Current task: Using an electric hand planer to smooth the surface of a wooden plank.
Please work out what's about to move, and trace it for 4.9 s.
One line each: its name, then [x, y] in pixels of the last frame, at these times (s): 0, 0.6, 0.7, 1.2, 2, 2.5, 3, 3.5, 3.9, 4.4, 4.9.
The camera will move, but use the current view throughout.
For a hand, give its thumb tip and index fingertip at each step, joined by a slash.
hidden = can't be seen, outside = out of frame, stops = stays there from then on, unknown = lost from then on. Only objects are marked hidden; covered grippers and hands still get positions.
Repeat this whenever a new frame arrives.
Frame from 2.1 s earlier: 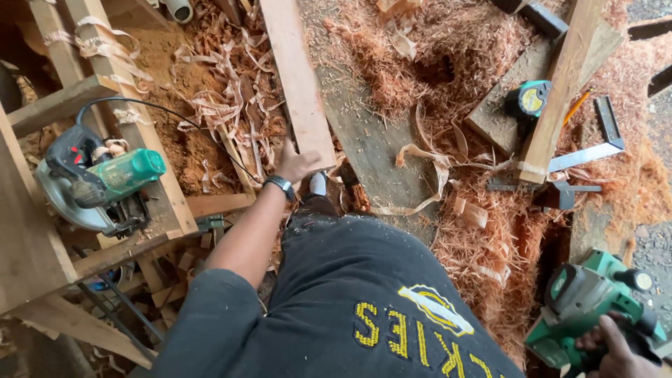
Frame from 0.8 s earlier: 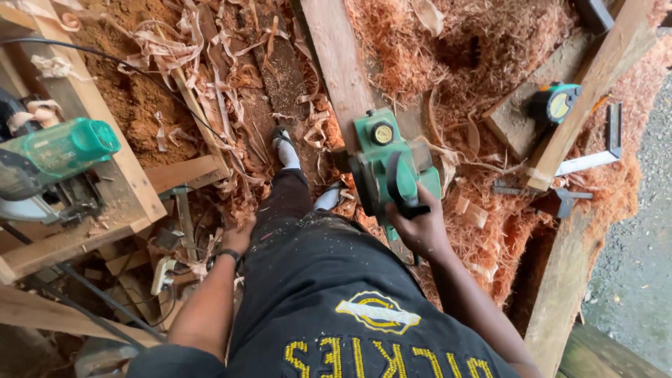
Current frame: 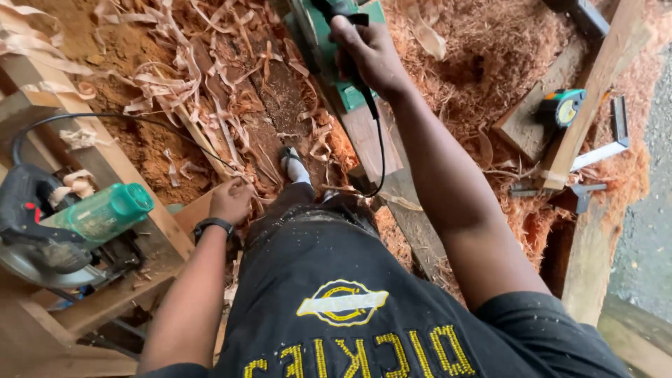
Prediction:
green electric hand planer: [336, 37] [398, 208] [390, 195] [359, 122] [366, 140] [391, 161] [404, 177] [367, 93] [392, 139] [410, 195] [366, 95]
left hand: [251, 188]/[239, 183] [256, 231]/[241, 232] [260, 229]/[245, 227] [259, 214]/[246, 207] [259, 215]/[250, 209] [258, 217]/[247, 211] [267, 211]/[256, 205] [256, 222]/[243, 218] [258, 218]/[246, 215] [274, 204]/[264, 197] [256, 220]/[244, 216]
right hand: [330, 27]/[339, 56] [409, 240]/[407, 248] [398, 225]/[399, 235] [361, 130]/[363, 154] [362, 152]/[367, 169] [391, 173]/[396, 196] [417, 200]/[413, 217] [375, 81]/[374, 118] [403, 139]/[403, 168] [419, 219]/[416, 232] [367, 91]/[368, 122]

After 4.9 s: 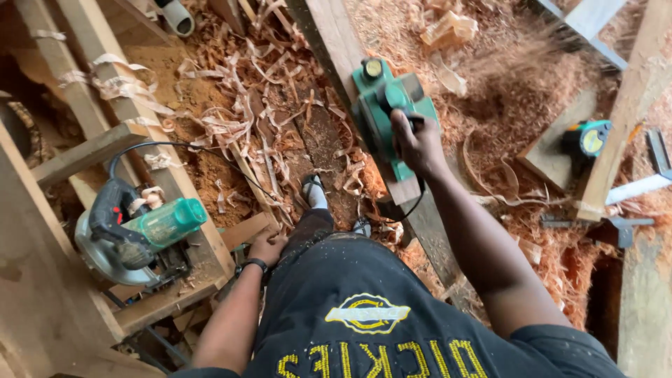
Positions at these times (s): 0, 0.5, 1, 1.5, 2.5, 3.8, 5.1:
green electric hand planer: [393, 116] [402, 158] [411, 207] [357, 103] [421, 186] [417, 226] [408, 164]
left hand: [290, 237]/[280, 234] [290, 243]/[283, 240] [314, 217]/[302, 211] [287, 234]/[277, 232] [304, 222]/[293, 216] [304, 230]/[293, 224] [286, 236]/[277, 234]
right hand: [394, 111]/[395, 139] [411, 162]/[413, 188] [419, 234]/[421, 246] [349, 103]/[357, 128] [429, 209]/[429, 225] [427, 257]/[432, 265] [411, 175]/[415, 196]

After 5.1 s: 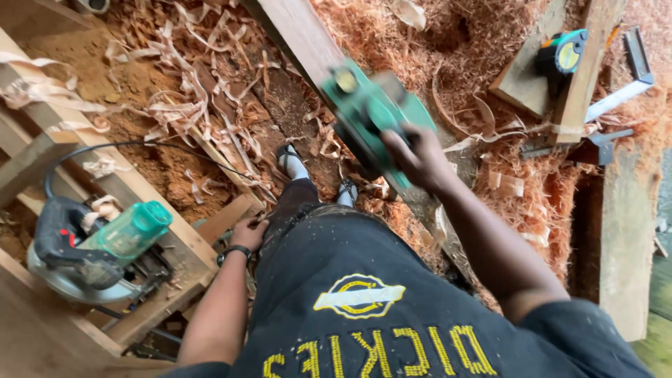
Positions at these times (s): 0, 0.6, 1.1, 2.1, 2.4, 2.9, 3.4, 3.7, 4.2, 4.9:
green electric hand planer: [376, 124] [389, 145] [305, 28] [513, 202] [524, 219] [507, 207] [503, 219] [498, 210] [486, 212] [409, 188]
long pinkish wooden plank: [302, 37] [302, 37] [302, 37] [328, 80] [311, 85] [319, 53] [297, 35] [360, 27] [342, 73] [320, 69]
left hand: [269, 219]/[260, 218] [290, 200]/[281, 196] [267, 185]/[262, 183] [386, 128]/[362, 127] [367, 145]/[317, 135] [358, 123]/[280, 45] [343, 86]/[287, 44] [368, 89]/[296, 26] [398, 175]/[344, 87] [343, 181]/[318, 133]
right hand: [381, 135]/[389, 157] [403, 168]/[406, 184] [311, 29]/[323, 64] [558, 239]/[527, 240] [563, 254]/[531, 250] [540, 233]/[513, 232] [530, 241]/[504, 249] [530, 234]/[503, 236] [520, 233]/[495, 242] [424, 211]/[426, 224]

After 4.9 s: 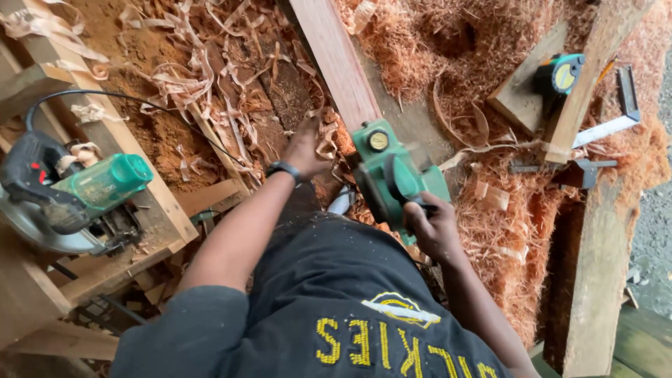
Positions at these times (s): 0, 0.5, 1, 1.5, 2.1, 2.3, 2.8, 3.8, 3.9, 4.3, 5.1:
green electric hand planer: [397, 178] [336, 80] [386, 133] [390, 145] [337, 64] [321, 38] [382, 173] [310, 8] [350, 59] [397, 169] outside
left hand: [332, 169]/[315, 116] [269, 208]/[257, 200] [263, 187]/[252, 177] [273, 190]/[265, 181] [250, 217]/[238, 213] [248, 213]/[234, 209] [274, 201]/[263, 195] [241, 191]/[238, 192] [250, 193]/[243, 192] [273, 185]/[263, 179] [252, 188]/[246, 188]
right hand: [408, 203]/[409, 218] [329, 86]/[338, 111] [393, 149]/[395, 170] [392, 169]/[394, 184] unknown

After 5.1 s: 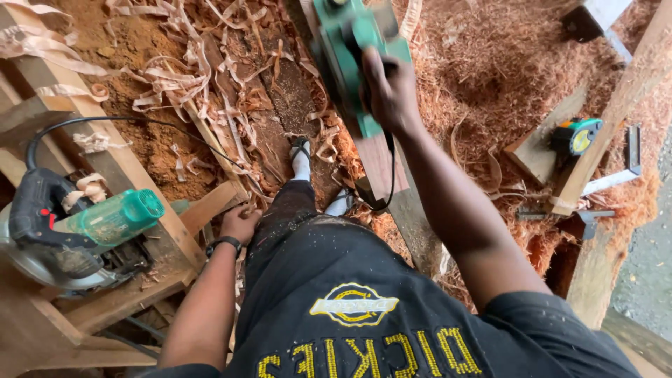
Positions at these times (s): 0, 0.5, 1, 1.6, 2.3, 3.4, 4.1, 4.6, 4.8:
green electric hand planer: [357, 53] [472, 142] [518, 274] [518, 272] [504, 270] [428, 235] [389, 178] [334, 57] outside
long pinkish wooden plank: [380, 163] [380, 163] [409, 192] [436, 199] [402, 133] [411, 212] [373, 137] stops
left hand: [262, 209]/[254, 206] [350, 153]/[321, 145] [386, 165]/[356, 153] [436, 244]/[393, 172] [426, 208]/[377, 143] [378, 197]/[351, 145] [274, 218]/[263, 214] [269, 213]/[257, 206] [255, 221]/[245, 214]
right hand: [370, 50]/[373, 84] [513, 187]/[509, 208] [549, 327]/[516, 304] [544, 320]/[516, 301] [531, 308]/[503, 295] [438, 261]/[434, 270] [391, 199]/[391, 211] [328, 51]/[331, 80] outside

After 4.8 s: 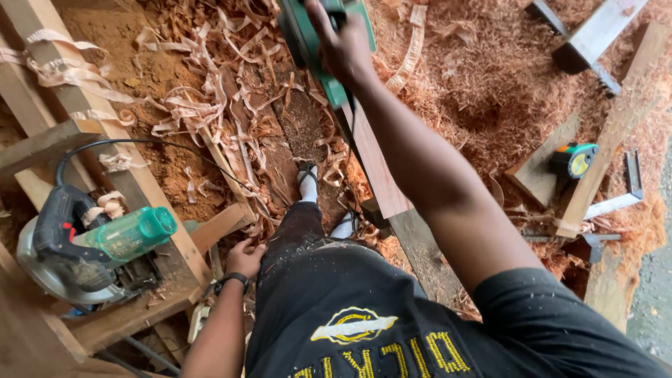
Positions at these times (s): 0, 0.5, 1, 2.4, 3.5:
green electric hand planer: [320, 37] [412, 190] [419, 217] outside [568, 363]
long pinkish wooden plank: [376, 160] [376, 160] [376, 160] [376, 160] [482, 111]
left hand: [264, 243]/[254, 236] [273, 237]/[267, 231] [298, 224]/[288, 215] [257, 208]/[252, 203] [351, 91]/[299, 78]
right hand: [313, 7]/[316, 15] [425, 213]/[424, 231] [431, 254]/[429, 261] outside [582, 370]/outside

